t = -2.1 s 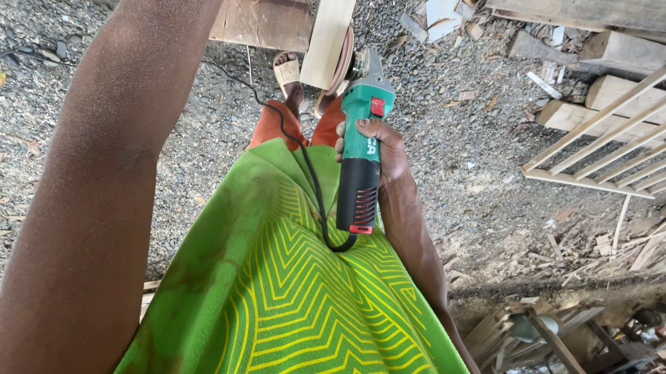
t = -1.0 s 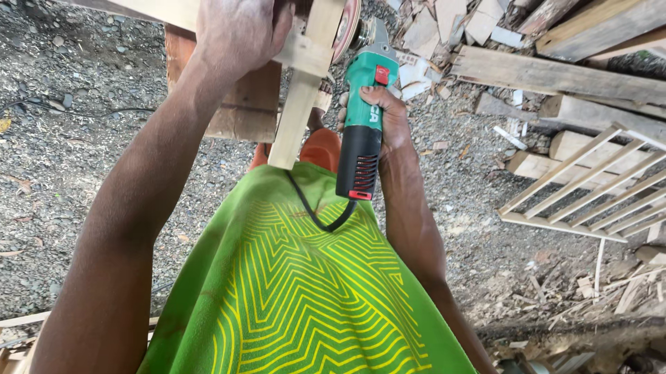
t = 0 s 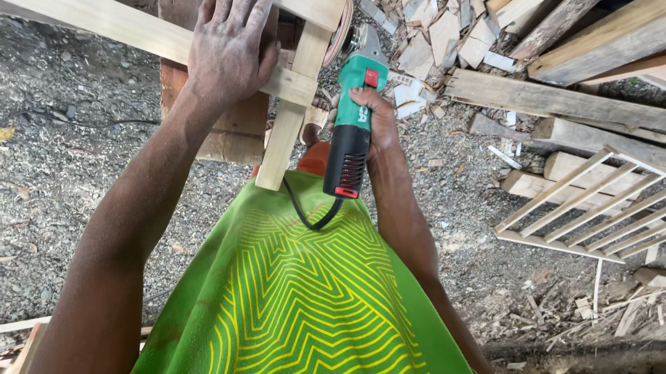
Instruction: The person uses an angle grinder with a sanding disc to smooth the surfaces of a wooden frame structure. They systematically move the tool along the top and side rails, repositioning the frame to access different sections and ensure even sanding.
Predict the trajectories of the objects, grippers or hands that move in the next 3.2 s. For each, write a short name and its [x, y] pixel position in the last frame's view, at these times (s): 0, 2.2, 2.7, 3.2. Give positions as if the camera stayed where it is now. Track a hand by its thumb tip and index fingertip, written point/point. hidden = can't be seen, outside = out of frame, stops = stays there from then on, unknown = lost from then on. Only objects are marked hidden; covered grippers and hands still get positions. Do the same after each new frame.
teal angle grinder with sanding disc: [356, 106] [411, 132] [398, 107] [397, 75]
pale wooden frame with two long rails: [281, 81] [252, 88] [245, 54] [263, 51]
left hand: [270, 42]/outside [293, 40]/[295, 12] [294, 105]/[308, 101] [338, 67]/[324, 22]
right hand: [356, 90]/[347, 92] [418, 119]/[402, 116] [398, 94]/[388, 92] [400, 60]/[385, 63]

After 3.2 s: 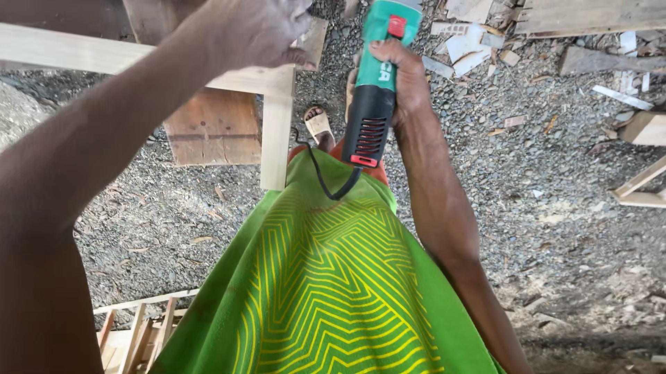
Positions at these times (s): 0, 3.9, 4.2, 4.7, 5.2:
teal angle grinder with sanding disc: [379, 64] [402, 66] [391, 54] [390, 38] [384, 47]
pale wooden frame with two long rails: [224, 75] hidden [266, 38] [229, 67] [191, 40]
right hand: [376, 46]/[363, 52] [391, 60]/[396, 46] [379, 45]/[383, 26] [382, 31]/[383, 17] [375, 36]/[372, 21]

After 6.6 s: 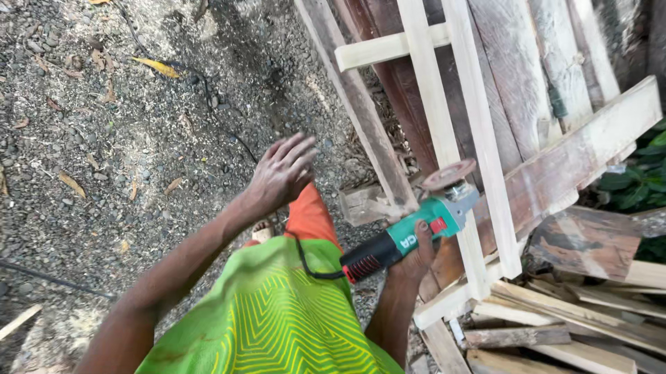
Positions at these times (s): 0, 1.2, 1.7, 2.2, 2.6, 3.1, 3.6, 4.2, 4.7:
teal angle grinder with sanding disc: [418, 231] [373, 171] [358, 195] [367, 215] [387, 304] [413, 345] [406, 338] [406, 225] [404, 176]
pale wooden frame with two long rails: [458, 156] [458, 156] [458, 156] [458, 156] [407, 133] [453, 134] [445, 147] [476, 165] [462, 160]
left hand: [314, 179]/[315, 151] [323, 126]/[315, 121] unknown
right hand: [423, 226]/[424, 208] [364, 160]/[404, 150] [351, 183]/[389, 184] [360, 216]/[382, 218] [395, 297]/[408, 307] [415, 341]/[427, 352] [414, 331]/[424, 347] [393, 214]/[417, 238] [383, 168]/[423, 187]

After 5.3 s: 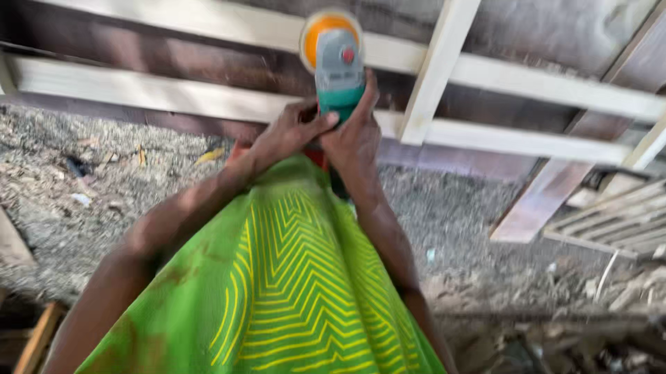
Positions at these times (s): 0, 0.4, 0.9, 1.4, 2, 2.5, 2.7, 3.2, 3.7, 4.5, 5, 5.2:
teal angle grinder with sanding disc: [339, 93] [360, 100] [352, 87] [330, 83] [317, 68] [312, 59] [313, 60] [312, 63] [310, 43] [402, 123] [476, 170] [494, 179]
left hand: [339, 131]/[343, 118] [359, 118]/[352, 115] [351, 116]/[341, 119] [333, 111]/[321, 110] [320, 94]/[314, 89] [316, 90]/[311, 87] [317, 89]/[312, 85] [316, 95]/[311, 86] [313, 73]/[310, 76] [399, 148]/[387, 144] [478, 190]/[459, 182] [496, 199]/[474, 191]
right hand: [322, 117]/[370, 75] [339, 106]/[390, 74] [338, 109]/[381, 71] [310, 94]/[359, 58] [292, 77]/[349, 35] [291, 81]/[345, 32] [294, 81]/[347, 33] [292, 80]/[345, 36] [292, 67]/[347, 21] [379, 132]/[433, 110] [455, 176]/[504, 164] [477, 185]/[522, 174]

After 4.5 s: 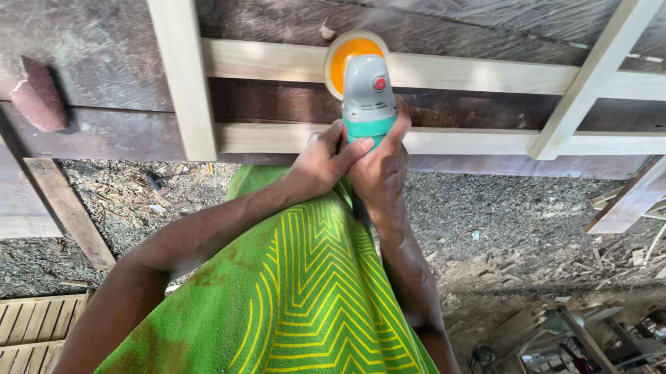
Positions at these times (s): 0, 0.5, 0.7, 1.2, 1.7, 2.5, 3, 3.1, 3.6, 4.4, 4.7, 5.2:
teal angle grinder with sanding disc: [367, 114] [468, 150] [495, 157] [522, 157] [529, 158] [522, 151] [530, 159] [527, 164] [502, 133] [516, 142] [430, 101] [275, 23]
left hand: [366, 144]/[359, 137] [471, 175]/[452, 165] [497, 180]/[474, 171] [527, 180]/[503, 173] [540, 181]/[515, 170] [529, 175]/[505, 168] [537, 181]/[514, 171] [532, 186]/[508, 176] [504, 158]/[487, 152] [514, 164]/[491, 152] [431, 132]/[420, 127] [283, 60]/[290, 60]
right hand: [343, 129]/[398, 96] [445, 160]/[502, 140] [474, 166]/[528, 147] [500, 170]/[551, 151] [508, 172]/[560, 151] [504, 167]/[556, 145] [511, 173]/[561, 153] [509, 178]/[558, 159] [492, 155]/[539, 128] [493, 148]/[548, 133] [412, 120]/[469, 88] [279, 57]/outside

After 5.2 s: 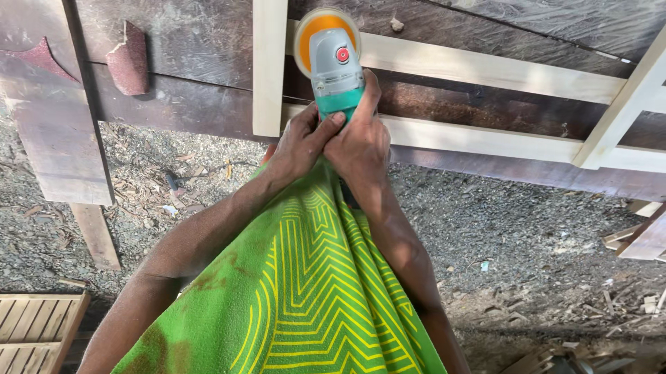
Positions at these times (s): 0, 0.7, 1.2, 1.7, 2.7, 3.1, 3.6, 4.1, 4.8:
teal angle grinder with sanding disc: [337, 85] [330, 44] [325, 85] [343, 155] [528, 223] [551, 223] [554, 223] [523, 221] [545, 228]
left hand: [341, 118]/[344, 114] [328, 71]/[330, 82] [329, 114]/[327, 113] [349, 189]/[342, 168] [534, 246]/[513, 223] [557, 247]/[533, 225] [561, 250]/[543, 232] [522, 248]/[513, 231] [548, 255]/[530, 232]
right hand: [336, 113]/[373, 70] [308, 65]/[359, 24] [312, 104]/[357, 66] [324, 178]/[375, 144] [506, 230]/[556, 218] [530, 230]/[582, 219] [534, 234]/[581, 222] [518, 244]/[562, 225] [524, 236]/[569, 227]

